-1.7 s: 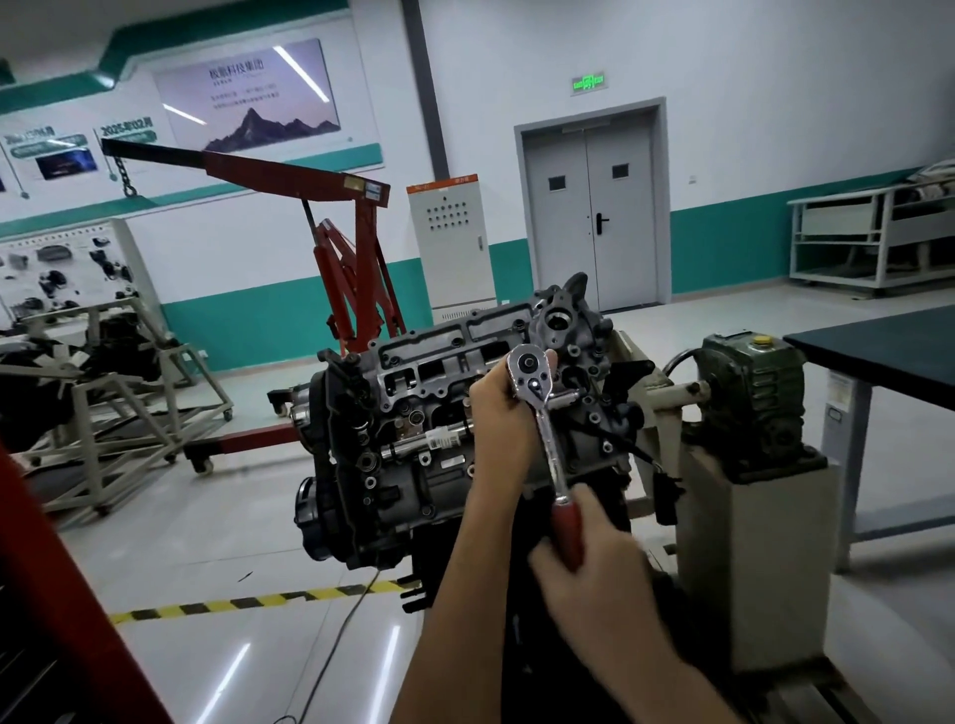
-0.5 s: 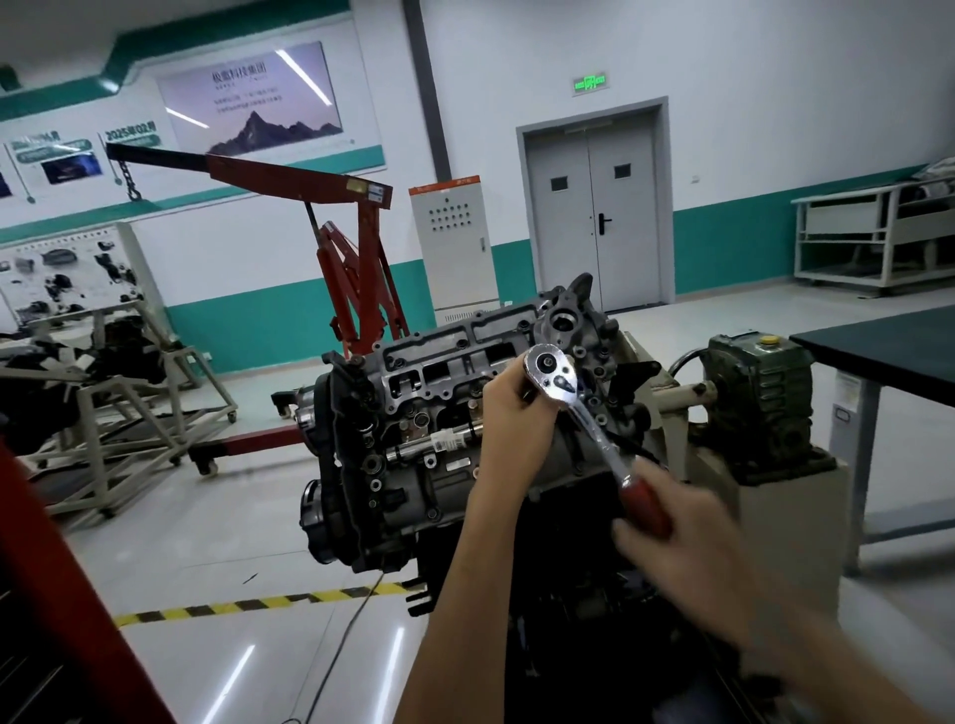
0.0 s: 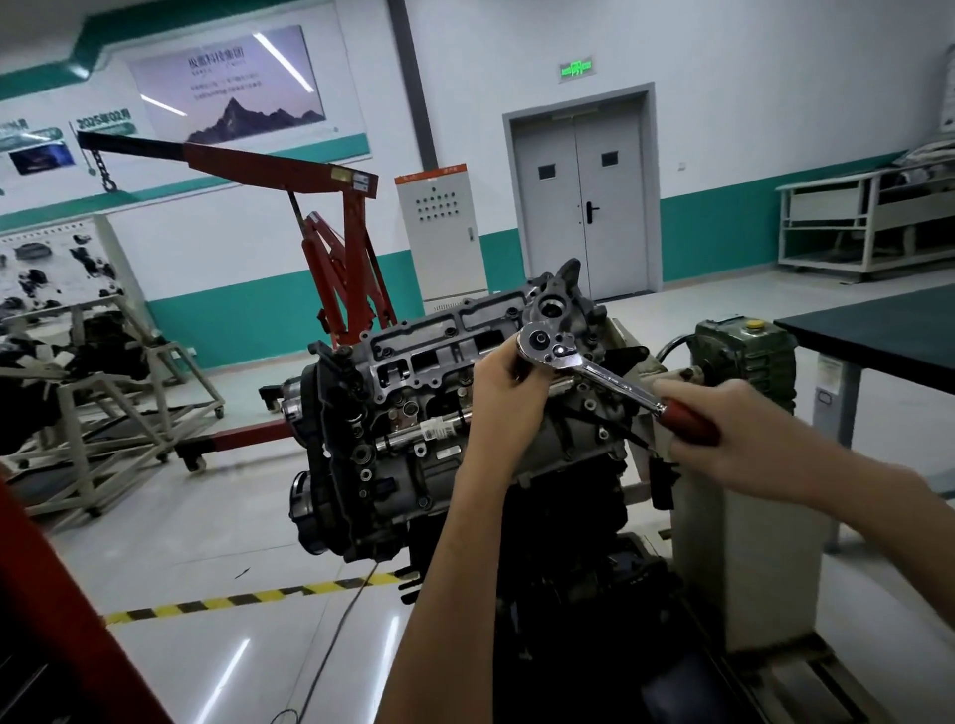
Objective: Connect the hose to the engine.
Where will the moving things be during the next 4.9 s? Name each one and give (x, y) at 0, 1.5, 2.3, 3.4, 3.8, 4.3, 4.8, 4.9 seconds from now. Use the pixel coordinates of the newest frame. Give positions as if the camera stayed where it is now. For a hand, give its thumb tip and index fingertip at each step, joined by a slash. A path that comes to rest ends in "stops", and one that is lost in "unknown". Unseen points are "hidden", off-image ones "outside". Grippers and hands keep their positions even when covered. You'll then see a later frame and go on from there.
ratchet wrench with red handle: (649, 400) (590, 458) (542, 476) (611, 438) (624, 429) (547, 475) (594, 459) (548, 474)
left hand: (551, 349)/(563, 361) (550, 352)/(553, 367) (554, 341)/(550, 378) (547, 335)/(534, 377) (554, 344)/(536, 378) (559, 336)/(555, 367) (556, 339)/(558, 369) (560, 335)/(542, 375)
right hand: (665, 447)/(647, 431) (573, 517)/(580, 500) (512, 531)/(524, 520) (607, 497)/(613, 480) (641, 498)/(619, 470) (511, 535)/(519, 514) (583, 523)/(590, 506) (515, 535)/(523, 515)

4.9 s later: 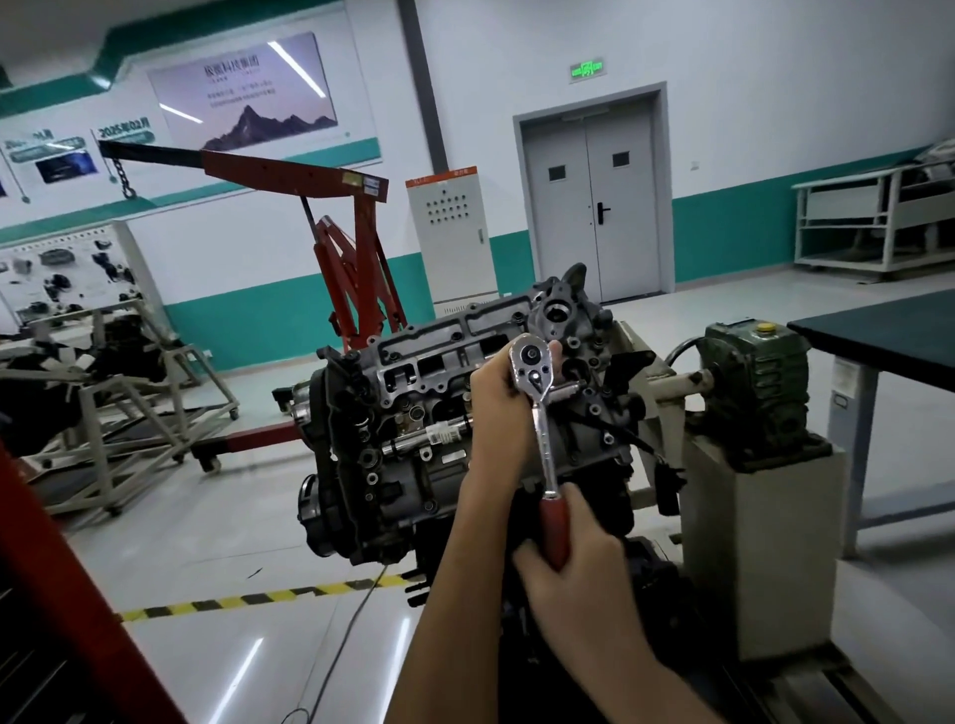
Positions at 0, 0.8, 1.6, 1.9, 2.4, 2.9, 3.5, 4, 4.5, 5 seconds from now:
ratchet wrench with red handle: (549, 481) (557, 476) (630, 434) (586, 468) (634, 408) (600, 458) (594, 462) (538, 485) (591, 469) (637, 409)
left hand: (561, 342)/(542, 382) (548, 350)/(547, 377) (554, 352)/(542, 380) (550, 348)/(541, 380) (544, 358)/(553, 385) (549, 345)/(533, 386) (555, 345)/(547, 381) (556, 346)/(538, 384) (555, 348)/(552, 380) (549, 353)/(547, 381)
right hand: (516, 541)/(524, 522) (527, 541)/(530, 517) (647, 502)/(629, 479) (571, 535)/(580, 517) (663, 460)/(648, 444) (603, 523)/(587, 496) (593, 535)/(589, 508) (505, 545)/(511, 520) (579, 538)/(590, 522) (663, 461)/(652, 448)

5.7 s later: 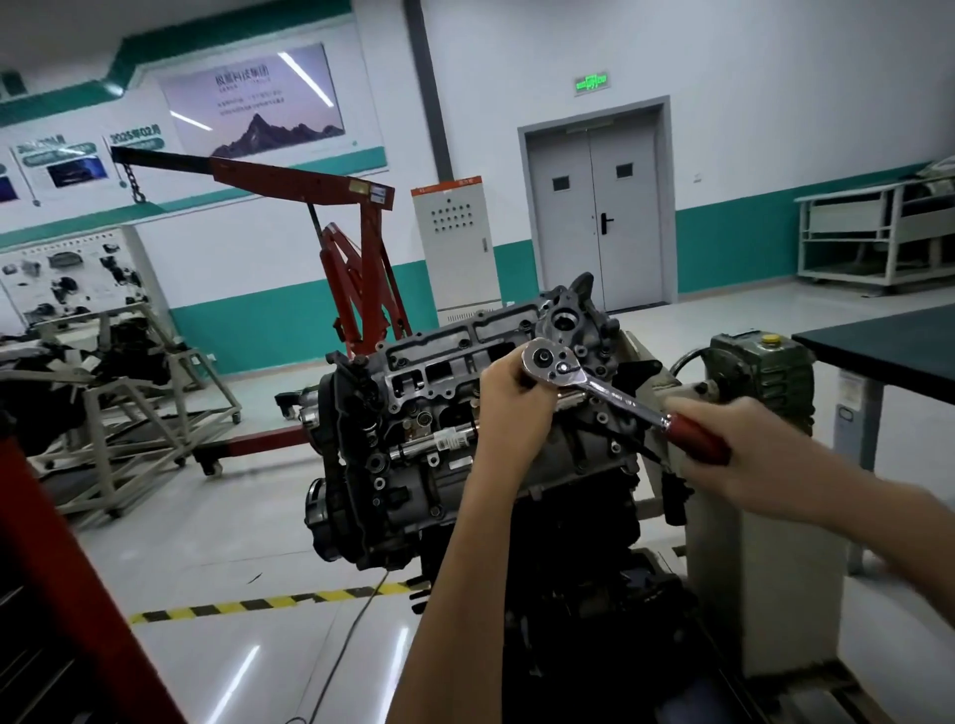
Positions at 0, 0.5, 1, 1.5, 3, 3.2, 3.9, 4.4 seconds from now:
ratchet wrench with red handle: (652, 417) (626, 457) (553, 490) (603, 472) (549, 489) (634, 442) (653, 419) (596, 477)
left hand: (560, 364)/(562, 387) (571, 355)/(564, 387) (560, 354)/(538, 388) (562, 354)/(560, 383) (560, 352)/(536, 388) (560, 356)/(540, 391) (563, 363)/(552, 388) (571, 353)/(555, 390)
right hand: (675, 471)/(654, 446) (627, 531)/(623, 508) (522, 553)/(532, 533) (596, 540)/(599, 515) (511, 555)/(521, 529) (654, 512)/(641, 488) (677, 478)/(661, 460) (583, 552)/(580, 524)

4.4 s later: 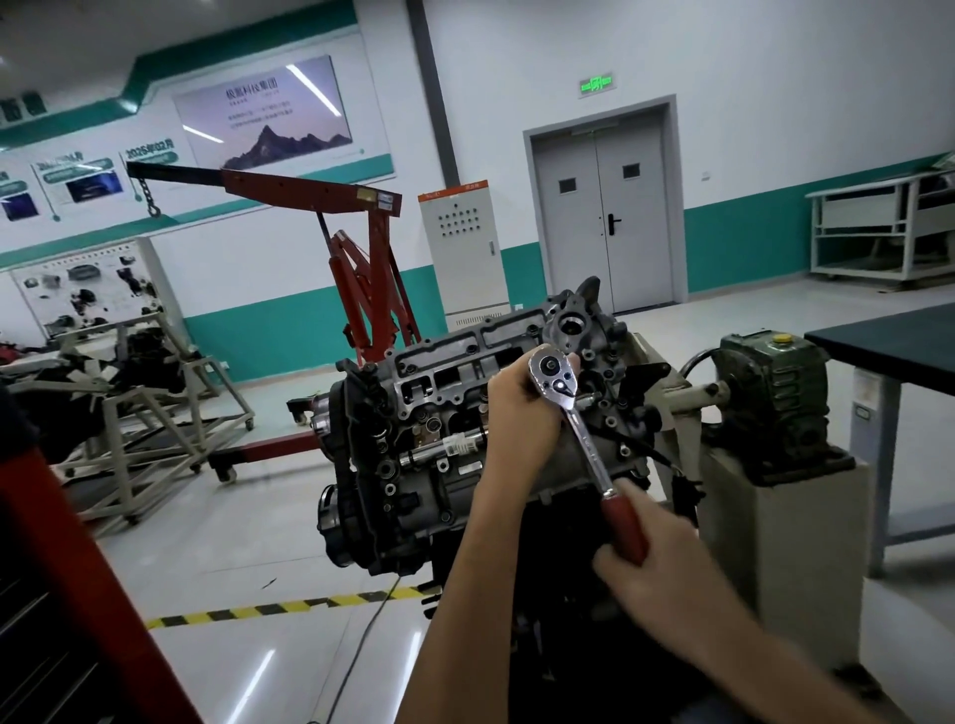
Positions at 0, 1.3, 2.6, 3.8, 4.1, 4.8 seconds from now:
ratchet wrench with red handle: (603, 481) (590, 485) (555, 492) (597, 488) (604, 480) (622, 470)
right hand: (592, 557)/(588, 528) (564, 561)/(567, 540) (523, 557)/(530, 542) (577, 553)/(591, 542) (597, 560)/(594, 531) (631, 546)/(627, 524)

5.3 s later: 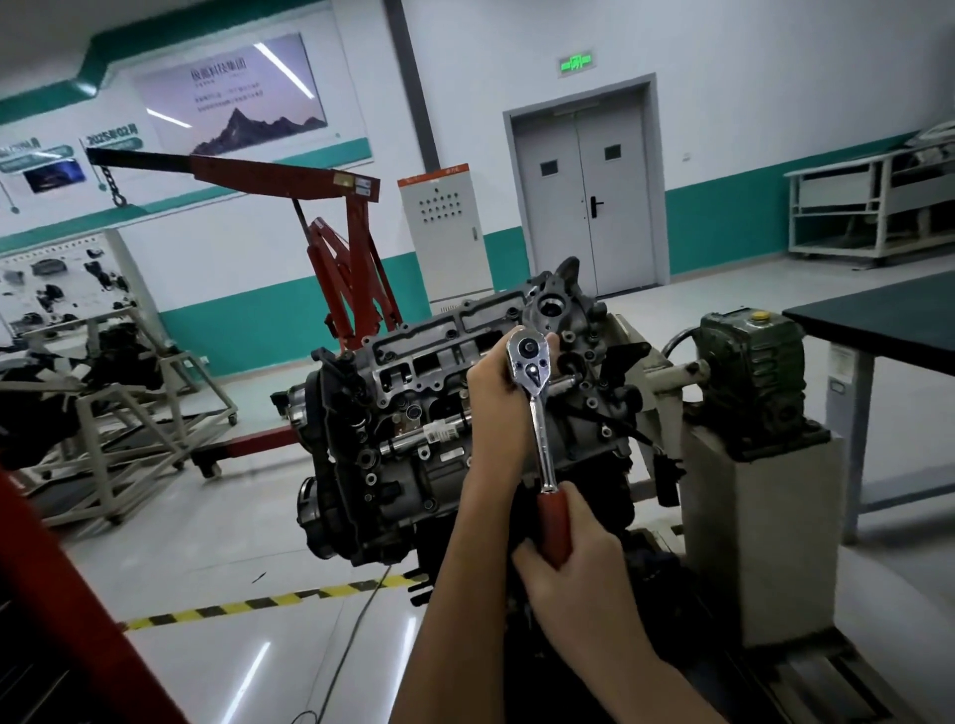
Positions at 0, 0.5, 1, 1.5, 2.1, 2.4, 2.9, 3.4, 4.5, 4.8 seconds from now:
ratchet wrench with red handle: (548, 475) (585, 464) (638, 393) (621, 434) (599, 451) (610, 435) (637, 400) (585, 458) (548, 476) (624, 423)
right hand: (516, 545)/(522, 526) (567, 534)/(578, 522) (670, 443)/(657, 424) (641, 507)/(627, 489) (604, 525)/(596, 496) (620, 503)/(622, 483) (668, 456)/(657, 441) (582, 534)/(581, 501) (515, 545)/(521, 524) (648, 492)/(639, 476)

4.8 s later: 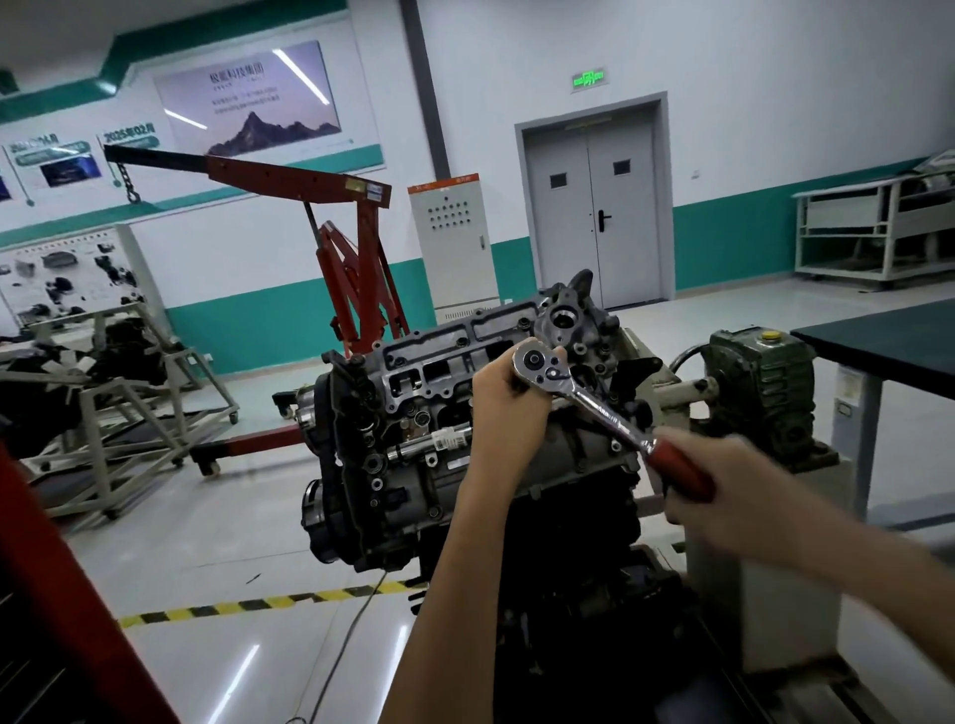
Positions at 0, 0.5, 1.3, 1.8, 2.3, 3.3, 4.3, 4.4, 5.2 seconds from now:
ratchet wrench with red handle: (637, 437) (574, 485) (630, 456) (554, 486) (579, 481) (644, 440) (583, 484) (548, 492) (578, 481)
left hand: (559, 352)/(545, 390) (561, 348)/(540, 389) (570, 350)/(566, 385) (566, 350)/(540, 386) (563, 347)/(566, 380) (566, 354)/(553, 384) (559, 349)/(541, 393) (561, 353)/(531, 388) (560, 348)/(541, 388)
right hand: (659, 508)/(652, 491) (554, 556)/(561, 535) (639, 532)/(636, 512) (524, 554)/(531, 524) (553, 550)/(565, 528) (666, 512)/(654, 488) (563, 557)/(574, 533) (512, 565)/(524, 535) (539, 556)/(572, 556)

